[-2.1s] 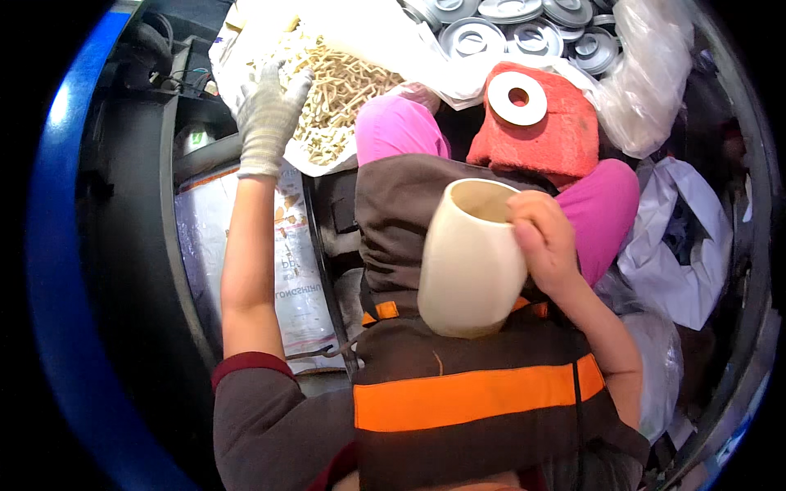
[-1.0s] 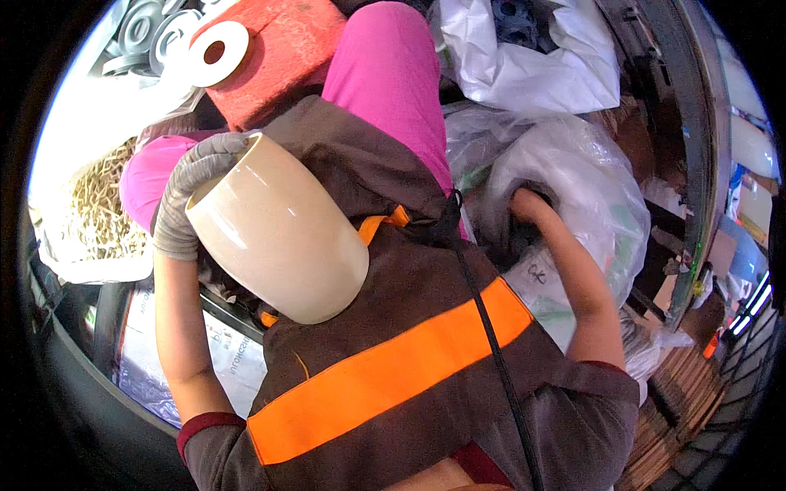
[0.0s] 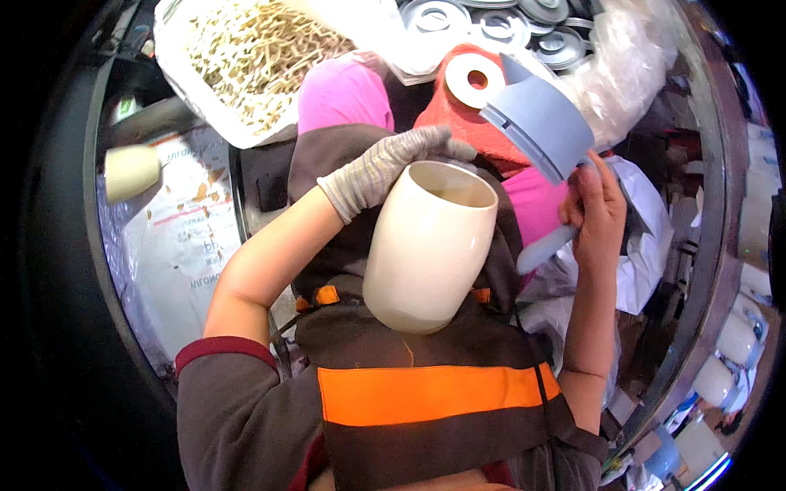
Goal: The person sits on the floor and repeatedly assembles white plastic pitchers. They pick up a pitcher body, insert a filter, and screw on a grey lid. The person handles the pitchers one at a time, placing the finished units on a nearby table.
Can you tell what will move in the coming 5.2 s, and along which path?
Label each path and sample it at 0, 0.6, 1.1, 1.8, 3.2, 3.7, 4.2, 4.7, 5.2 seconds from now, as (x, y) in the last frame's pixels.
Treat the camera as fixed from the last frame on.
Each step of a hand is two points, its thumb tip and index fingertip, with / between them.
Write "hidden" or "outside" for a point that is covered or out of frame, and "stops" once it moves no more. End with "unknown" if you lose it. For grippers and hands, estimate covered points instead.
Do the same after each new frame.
cream plastic pitcher body: (429, 248) (430, 255) (427, 267) (428, 267) (548, 106) (530, 114) (520, 118) (520, 120) (538, 136)
blue-grey spout top with handle: (540, 125) (463, 153) (453, 171) (458, 171) (624, 104) (566, 73) (548, 94) (546, 98) (603, 89)
white ring disc: (475, 80) (475, 80) (475, 80) (475, 80) (453, 37) outside (612, 63) (619, 73) outside
left hand: (447, 141)/(473, 160) (396, 102)/(450, 141) (441, 181)/(452, 163) (464, 192)/(466, 163) (466, 52)/(458, 16) (609, 4)/outside (596, 87)/(620, 34) (591, 61)/(619, 12) (553, 20)/(532, 1)
right hand: (583, 169)/(576, 148) (511, 160)/(497, 150) (499, 176)/(489, 161) (500, 181)/(492, 165) (646, 163)/(628, 141) (594, 113)/(583, 97) (570, 134)/(581, 132) (562, 133)/(576, 131) (618, 151)/(605, 156)

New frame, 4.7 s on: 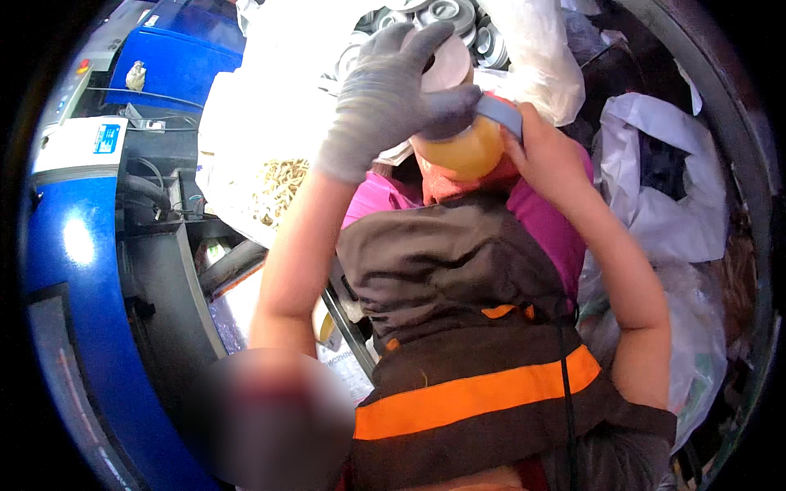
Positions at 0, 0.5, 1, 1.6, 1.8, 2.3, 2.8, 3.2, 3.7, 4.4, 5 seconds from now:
cream plastic pitcher body: (462, 150) (489, 150) (467, 213) (384, 188) (368, 167) (357, 172) (424, 212) (444, 300) hidden hidden hidden
blue-grey spout top with handle: (469, 115) (509, 61) (428, 139) (304, 205) (297, 200) (304, 209) (317, 251) (404, 207) hidden hidden hidden
white ring disc: (443, 64) (375, 48) (406, 92) (432, 134) stops
round grey base lid: hidden hidden (382, 40) (407, 49) (405, 39) (362, 124) (475, 223) hidden hidden hidden hidden
cream plastic pitcher body: (323, 324) (323, 324) (323, 324) (323, 324) (323, 324) (323, 324) (323, 324) (323, 324) (323, 324) (319, 302) (282, 247)
left hand: (429, 75)/(405, 11) (408, 57)/(395, 50) (417, 136)/(420, 129) (284, 193)/(312, 182) (279, 193)/(302, 179) (282, 196)/(307, 180) (315, 272)/(308, 246) (384, 212)/(385, 172) (411, 211)/(416, 195) (335, 324)/(314, 304) (231, 284)/(219, 261)
right hand: (504, 132)/(520, 120) (565, 106)/(568, 117) (488, 122)/(500, 130) (417, 57)/(416, 42) (419, 42)/(427, 27) (427, 161)/(411, 90) (442, 198)/(433, 211) (497, 264)/(473, 281) unknown

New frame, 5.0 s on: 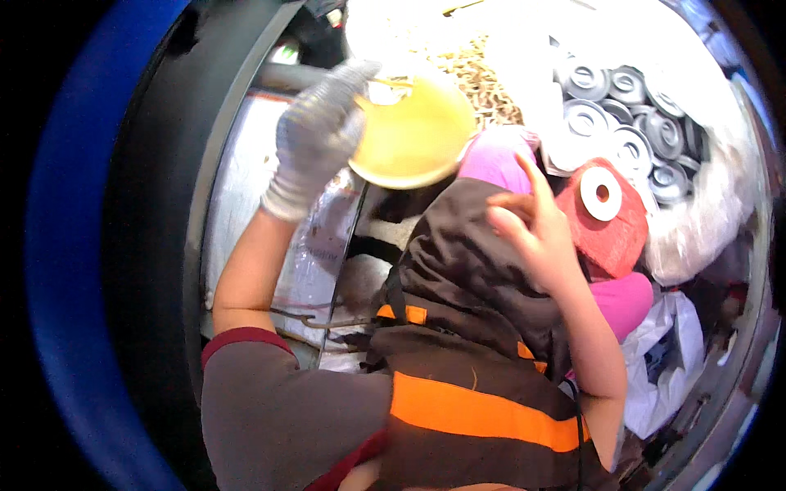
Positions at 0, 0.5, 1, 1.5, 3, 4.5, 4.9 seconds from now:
cream plastic pitcher body: (405, 125) (492, 273) (518, 317) (541, 307) (558, 334) (542, 329) (536, 335)
blue-grey spout top with handle: hidden hidden hidden hidden (541, 423) (600, 271) (598, 279)
left hand: (349, 108)/(372, 74) (514, 199)/(514, 194) (458, 66)/(446, 66) (580, 230)/(586, 250) (611, 283)/(607, 295) (592, 222)/(596, 262) (599, 251)/(598, 272)
right hand: (508, 207)/(526, 164) (541, 300)/(538, 271) (579, 308)/(571, 302) (629, 350)/(617, 349) (564, 428)/(556, 430) (631, 295)/(621, 288) (622, 301)/(616, 294)

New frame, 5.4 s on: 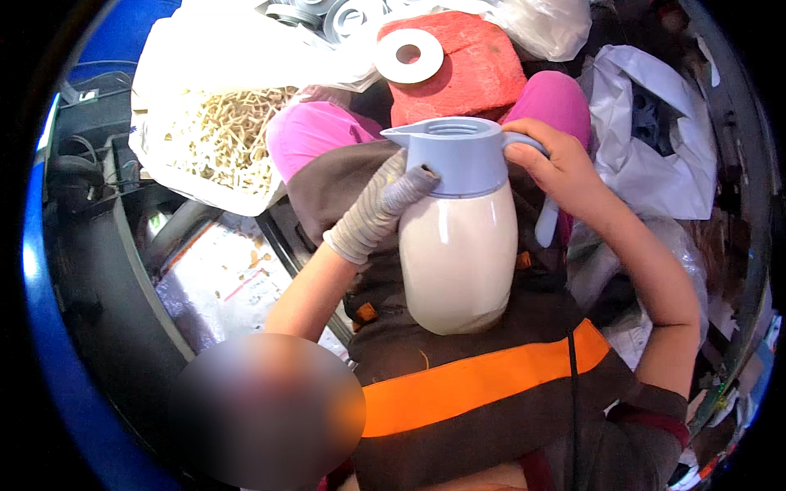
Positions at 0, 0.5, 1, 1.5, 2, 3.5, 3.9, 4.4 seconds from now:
white ring disc: (409, 55) (412, 56) outside outside hidden (397, 41) hidden hidden
cream plastic pitcher body: (458, 260) (475, 264) (483, 116) (465, 73) (474, 67) (419, 121) (366, 88) (351, 84)
blue-grey spout top with handle: (454, 156) (487, 158) (539, 16) (486, 23) (441, 2) (310, 119) (263, 124) (265, 137)
round grey base lid: hidden hidden hidden hidden hidden outside outside (452, 34)
left hand: (438, 168)/(461, 143) (427, 62)/(418, 35) outside outside unknown
right hand: (510, 147)/(506, 137) (549, 156)/(567, 185) (606, 43)/(597, 72) (511, 38)/(510, 7) (517, 54)/(528, 43) outside outside (441, 43)/(441, 14)

